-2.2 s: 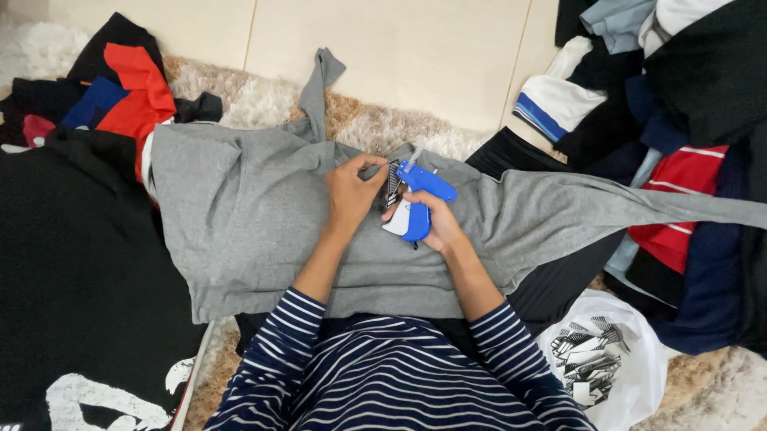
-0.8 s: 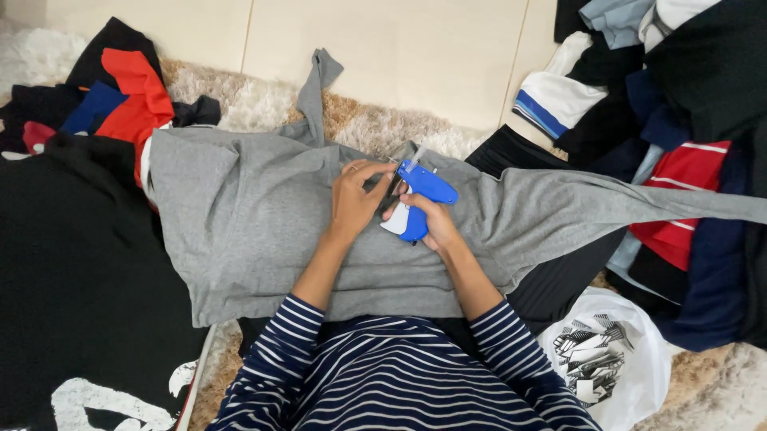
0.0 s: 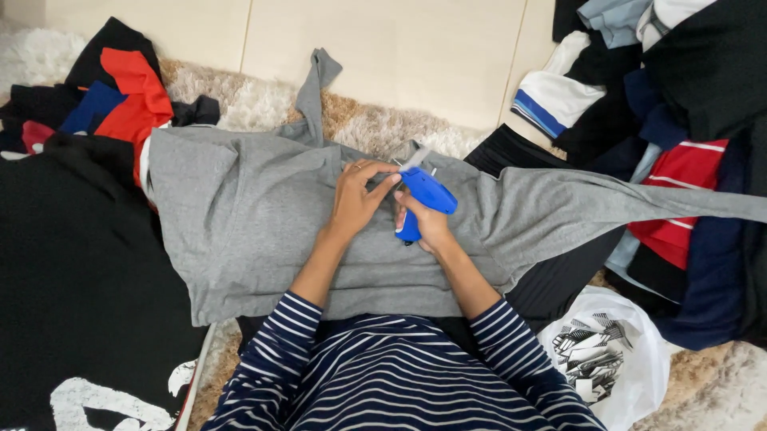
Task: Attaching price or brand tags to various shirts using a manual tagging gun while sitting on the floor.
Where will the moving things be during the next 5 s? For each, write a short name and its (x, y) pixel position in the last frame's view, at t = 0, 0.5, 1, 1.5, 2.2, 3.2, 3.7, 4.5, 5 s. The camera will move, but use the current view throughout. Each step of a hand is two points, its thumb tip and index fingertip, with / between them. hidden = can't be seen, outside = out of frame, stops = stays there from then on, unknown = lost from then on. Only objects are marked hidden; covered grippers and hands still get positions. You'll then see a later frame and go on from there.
blue tagging gun: (423, 195) (422, 196) (418, 191) (417, 194) (422, 195) (421, 194) (427, 194) (541, 102) (540, 105)
black and white striped tag: (393, 192) (388, 194) (387, 190) (377, 164) (373, 171) (372, 180) stops
left hand: (398, 176)/(399, 172) (396, 178)/(397, 174) (391, 170)/(386, 167) (371, 157)/(365, 159) (368, 152)/(362, 154) (372, 162)/(375, 140) (369, 166)/(372, 138) (370, 157)/(370, 134) (370, 157)/(372, 136)
right hand: (397, 192)/(405, 210) (396, 195)/(399, 199) (404, 190)/(392, 196) (402, 198)/(395, 207) (405, 199)/(388, 185) (396, 191)/(386, 183) (399, 188)/(392, 185) (535, 129)/(554, 103) (537, 125)/(560, 115)

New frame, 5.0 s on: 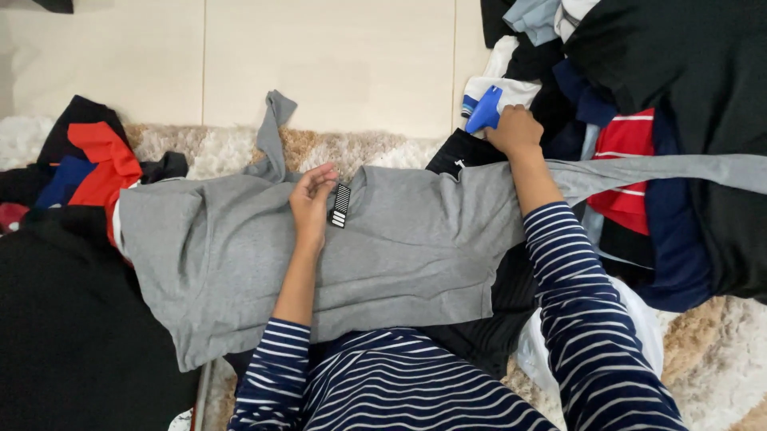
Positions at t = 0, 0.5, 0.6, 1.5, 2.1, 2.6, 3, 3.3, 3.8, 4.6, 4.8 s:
gray long-sleeve shirt: (336, 263) (336, 263) (336, 263) (326, 273) (320, 272) (334, 264) (355, 224) (336, 183) (335, 233) (135, 234) (85, 268)
black and white striped tag: (340, 206) (340, 206) (340, 206) (340, 206) (340, 206) (346, 197) (349, 147) (346, 144) (340, 138) hidden hidden
left hand: (333, 184)/(331, 164) (325, 183)/(325, 164) (305, 190)/(308, 172) (187, 295)/(137, 305) (210, 304)/(166, 317) (217, 295)/(199, 299) (199, 232)/(222, 219) (153, 208)/(155, 177) (183, 207)/(202, 207) outside outside
right hand: (490, 128)/(509, 116) (502, 107)/(507, 93) (499, 118)/(503, 110) (452, 287)/(486, 293) (451, 262)/(449, 251) (498, 213)/(475, 226) (532, 168)/(514, 166) (521, 171)/(509, 165) (472, 204)/(468, 201) (332, 191)/(337, 185) (295, 198)/(302, 196)

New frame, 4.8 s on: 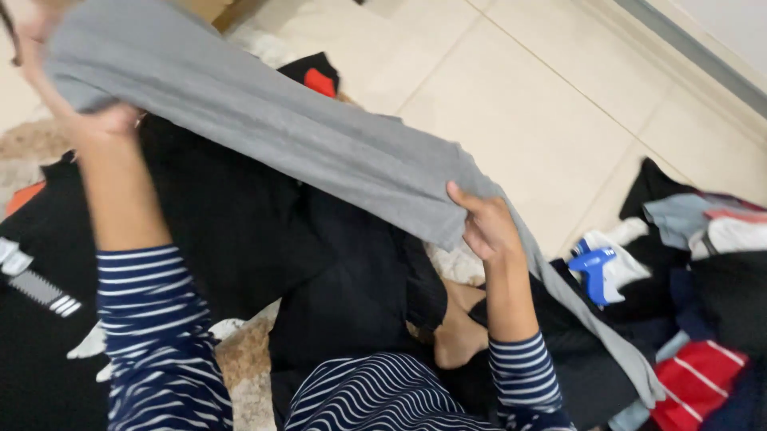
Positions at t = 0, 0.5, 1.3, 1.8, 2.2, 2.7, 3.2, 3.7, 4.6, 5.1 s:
gray long-sleeve shirt: (282, 129) outside (15, 342) outside (11, 387) (14, 382) (13, 379) (11, 366) (49, 348) outside
black and white striped tag: hidden hidden outside outside outside outside (2, 282) (9, 262) (20, 291) outside
right hand: (458, 193)/(454, 196) (253, 94)/(256, 78) (223, 258)/(228, 225) (261, 283)/(239, 239) (258, 275)/(260, 241) (285, 165)/(287, 147) (301, 119)/(284, 118) (298, 111)/(290, 104) (299, 125)/(326, 87) (218, 147)/(218, 127)

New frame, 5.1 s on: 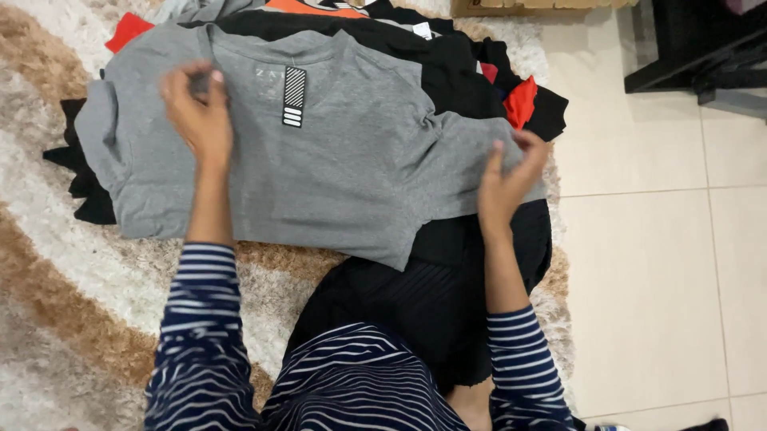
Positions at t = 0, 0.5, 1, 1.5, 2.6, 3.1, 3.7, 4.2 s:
gray long-sleeve shirt: (278, 156) (276, 151) (263, 154) (230, 177) (230, 177) (246, 192) (255, 177) (261, 156)
left hand: (221, 79)/(210, 68) (234, 63)/(216, 57) (242, 74)/(208, 52) (297, 133)/(258, 105) (381, 204)/(362, 169) (410, 126)/(425, 112) (404, 102)/(402, 101) (381, 97)/(386, 86)
right hand: (495, 145)/(514, 135) (401, 120)/(421, 98) (416, 121)/(428, 82) (377, 150)/(393, 111) (420, 209)/(449, 187) (478, 180)/(489, 152) (553, 283)/(565, 273) (614, 222)/(623, 226)

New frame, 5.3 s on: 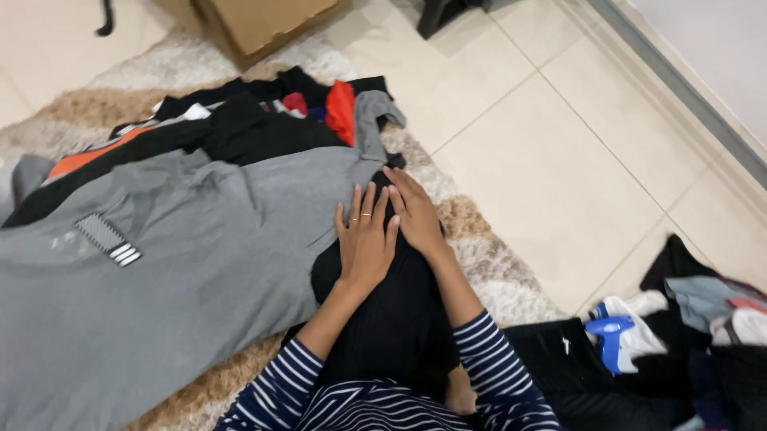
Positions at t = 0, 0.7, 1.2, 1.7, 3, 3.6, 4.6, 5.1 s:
left hand: (397, 217)/(388, 192) (499, 323)/(496, 326) outside outside outside outside outside (592, 413)/(590, 396)
right hand: (390, 188)/(384, 168) (477, 339)/(476, 340) outside outside outside outside outside outside

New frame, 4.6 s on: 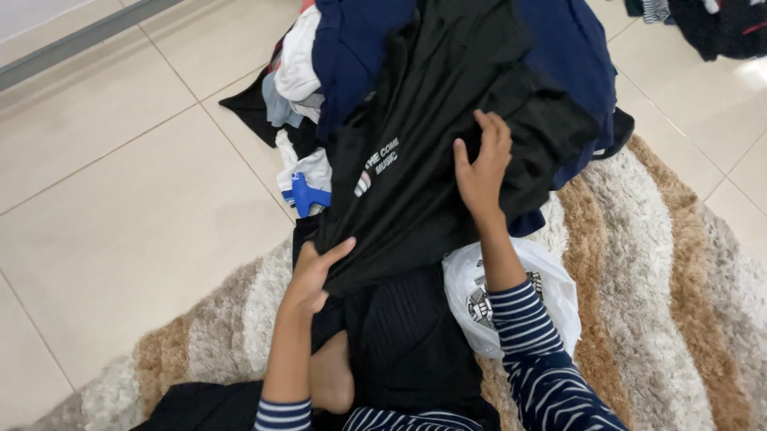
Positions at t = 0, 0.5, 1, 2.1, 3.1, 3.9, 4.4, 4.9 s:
black "The Come Music" T-shirt: (437, 150) (389, 208) (292, 309) (235, 351) (163, 296) (175, 317) (191, 347) (184, 351)
left hand: (352, 239)/(339, 231) (297, 311)/(296, 293) (160, 385)/(175, 376) outside (29, 401)/(12, 429) outside outside (214, 352)/(165, 341)
right hand: (458, 140)/(474, 112) (436, 148)/(473, 136) (377, 199)/(385, 211) (319, 230)/(326, 223) (284, 168)/(292, 157) (287, 234)/(284, 227) (309, 268)/(314, 243) (271, 335)/(226, 297)

